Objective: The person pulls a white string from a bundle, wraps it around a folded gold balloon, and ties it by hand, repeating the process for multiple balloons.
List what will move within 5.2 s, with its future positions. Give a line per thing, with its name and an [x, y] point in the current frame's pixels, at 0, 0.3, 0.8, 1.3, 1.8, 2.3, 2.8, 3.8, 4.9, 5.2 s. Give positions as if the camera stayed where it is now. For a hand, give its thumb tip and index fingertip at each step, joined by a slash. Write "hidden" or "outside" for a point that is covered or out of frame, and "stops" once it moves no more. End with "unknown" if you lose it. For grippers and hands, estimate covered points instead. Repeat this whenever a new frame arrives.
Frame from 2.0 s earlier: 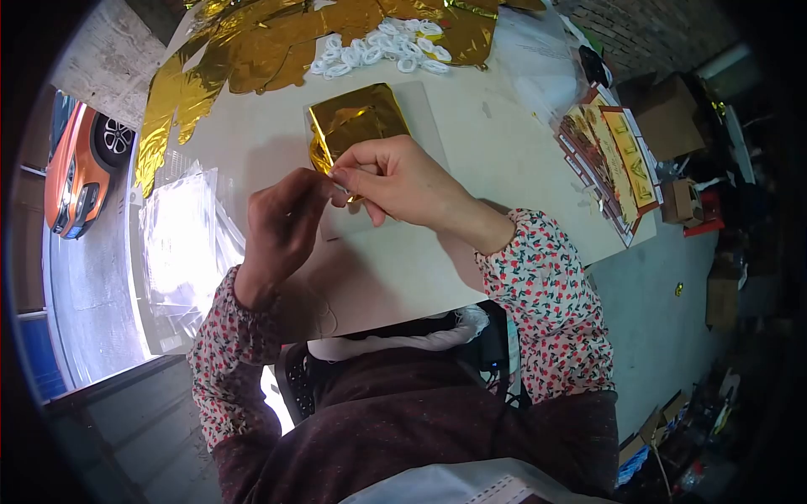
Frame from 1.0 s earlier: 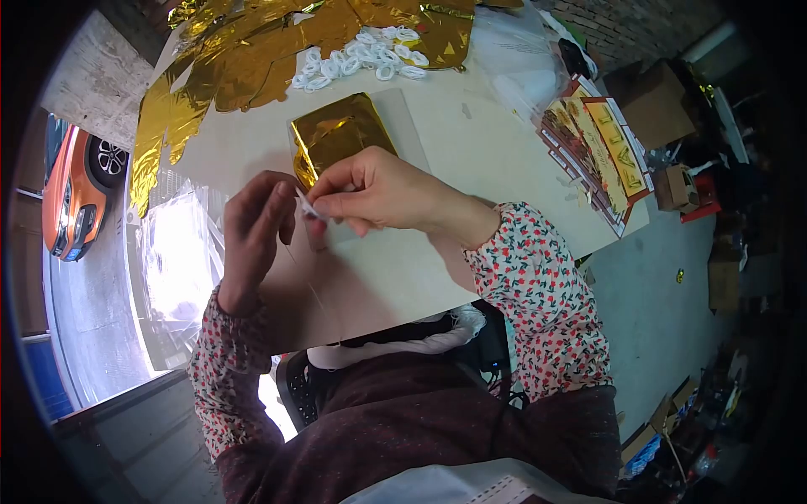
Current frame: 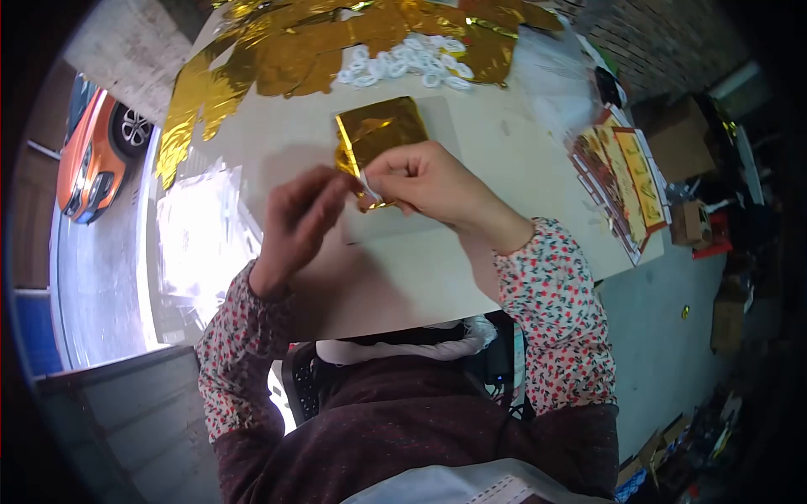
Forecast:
white string: [368, 186] [369, 171] [356, 190] [380, 147] [359, 186] [354, 186] [355, 178] [362, 174] [361, 172] [381, 160]
left hand: [345, 187]/[357, 188] [376, 208]/[384, 213] [333, 180]/[341, 184] [355, 201]/[358, 202] [346, 198]/[355, 174] [352, 195]/[351, 176] [344, 189]/[348, 185] [334, 180]/[351, 175] [348, 205]/[362, 213] [346, 215]/[367, 198]
right hand: [369, 188]/[361, 192] [376, 168]/[360, 173] [365, 195]/[353, 194] [387, 150]/[371, 151] [366, 187]/[360, 195] [362, 191]/[360, 196] [371, 178]/[359, 184] [372, 172]/[358, 173] [383, 183]/[366, 161] [391, 168]/[387, 149]

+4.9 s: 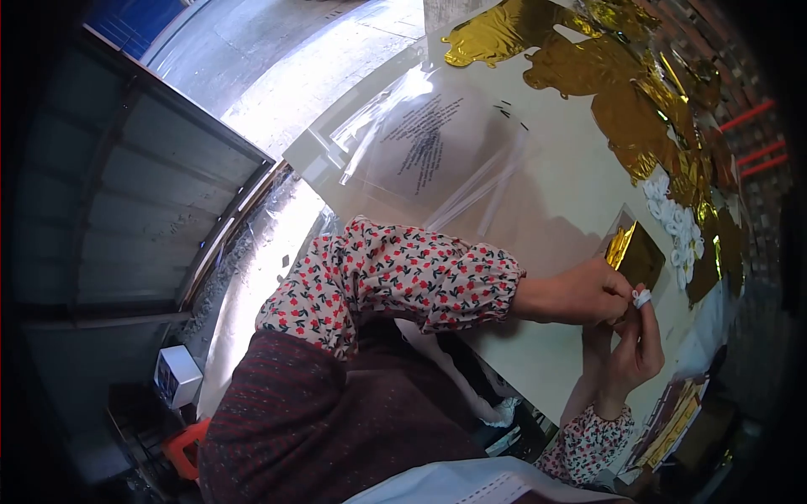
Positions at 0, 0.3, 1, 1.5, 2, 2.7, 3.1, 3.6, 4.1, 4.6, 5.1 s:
white string: [642, 297] [657, 309] [639, 301] [639, 308] [624, 321] [634, 299] [691, 280] hidden hidden hidden hidden
white string: hidden hidden hidden hidden hidden hidden hidden hidden hidden [531, 364] [554, 365]
left hand: [623, 310]/[619, 320] [621, 316]/[634, 320] [634, 299]/[634, 300] [623, 312]/[624, 306] [628, 309]/[617, 310] [627, 309]/[638, 297] [633, 314]/[654, 301] [619, 298]/[637, 293] [512, 405]/[522, 407] [466, 360]/[467, 353] [468, 349]/[466, 342]
right hand: [635, 311]/[645, 292] [646, 310]/[655, 298] [640, 312]/[638, 302] [649, 314]/[655, 313] [637, 322]/[646, 316] [654, 306]/[649, 303] [695, 288]/[713, 274] [624, 455]/[630, 444] [528, 426]/[529, 422] [532, 369]/[534, 365] [560, 379]/[558, 378]

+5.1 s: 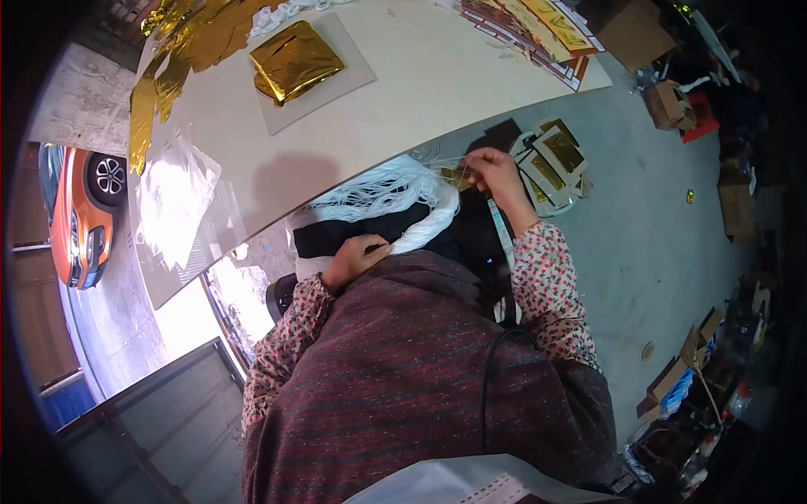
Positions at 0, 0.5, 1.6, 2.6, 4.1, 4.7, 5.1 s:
white string: [451, 161] [604, 160] [452, 236] [763, 132] hidden outside hidden
left hand: [388, 251]/[386, 249] [385, 253]/[382, 250] [370, 252]/[368, 252] [376, 260]/[372, 243] unknown
right hand: [472, 159]/[470, 161] [641, 164]/[639, 165] [452, 246]/[456, 256] unknown

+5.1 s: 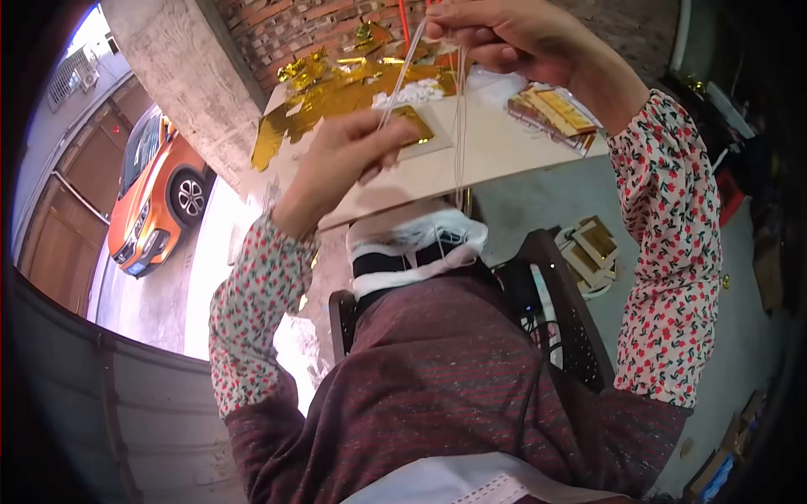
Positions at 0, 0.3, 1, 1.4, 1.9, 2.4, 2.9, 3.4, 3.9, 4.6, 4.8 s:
white string: [414, 53] [409, 39] [401, 69] [398, 70] [410, 197] [393, 222] [368, 259] hidden hidden [439, 170] [429, 113]
left hand: [405, 125]/[411, 140] [352, 171]/[371, 168] [230, 153]/[252, 130] [400, 79]/[429, 69] [324, 239]/[335, 211] [296, 247]/[385, 214] [303, 199]/[352, 211] [264, 160]/[280, 173] [404, 148]/[405, 146] [400, 152]/[403, 153] [431, 169]/[426, 167]
right hand: [433, 12]/[432, 37] outside/[426, 19] [351, 16]/[373, 47] [343, 6]/[364, 36] [296, 73]/[321, 99] [353, 271]/[352, 254] [333, 198]/[331, 195] [250, 106]/[232, 108] [427, 137]/[397, 127] [465, 169]/[453, 184] [445, 105]/[424, 119]

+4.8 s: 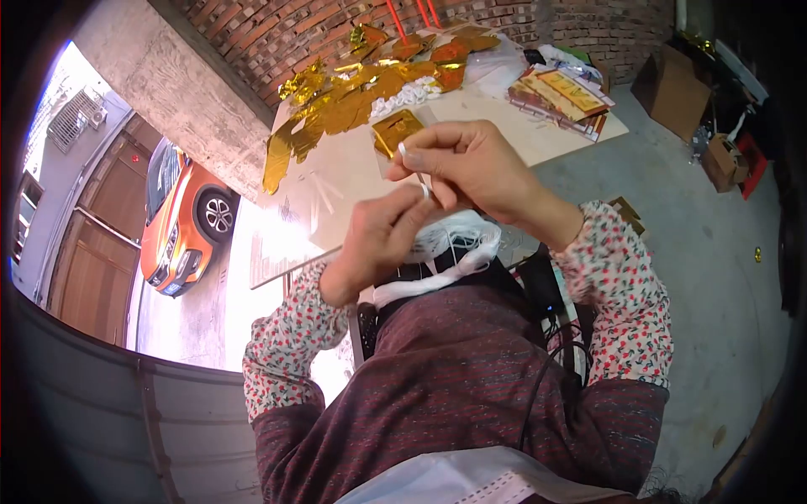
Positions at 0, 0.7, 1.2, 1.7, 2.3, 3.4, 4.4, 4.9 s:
white string: [414, 170] [437, 208] [436, 221] [432, 239] [419, 212] [415, 236] [395, 150] [392, 140]
left hand: [421, 207]/[418, 204] [437, 211]/[443, 218] [429, 221]/[424, 223] [416, 224]/[421, 231] [403, 223]/[420, 213] [404, 239]/[407, 221] [396, 149]/[395, 144] [389, 136]/[388, 129]
right hand: [420, 169]/[409, 177] [444, 197]/[432, 207] [441, 216]/[435, 223] [441, 230]/[430, 243] [431, 208]/[422, 224] [425, 251]/[423, 247] [406, 149]/[404, 144] [389, 128]/[387, 126]

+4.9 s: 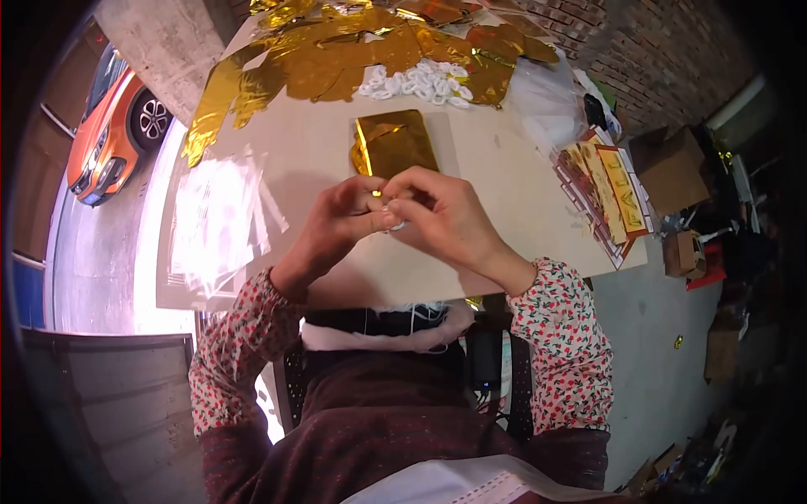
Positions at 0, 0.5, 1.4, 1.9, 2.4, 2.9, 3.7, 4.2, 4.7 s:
white string: [395, 223] [383, 171] [370, 197] [446, 97] hidden hidden hidden hidden hidden
white string: hidden hidden hidden hidden hidden [397, 335] [554, 344] [676, 404] [506, 335]
left hand: [392, 215]/[391, 190] [370, 172]/[375, 155] [370, 186]/[371, 167] [380, 204]/[390, 191] [359, 326]/[366, 317] [347, 342]/[343, 333] [352, 366]/[351, 347] stops
right hand: [397, 204]/[394, 195] [390, 174]/[384, 158] [382, 182]/[383, 182] [452, 85]/[463, 74] [485, 357]/[480, 346] [399, 345]/[397, 337] [590, 348]/[577, 344] [695, 405]/[696, 399] [492, 343]/[489, 338]

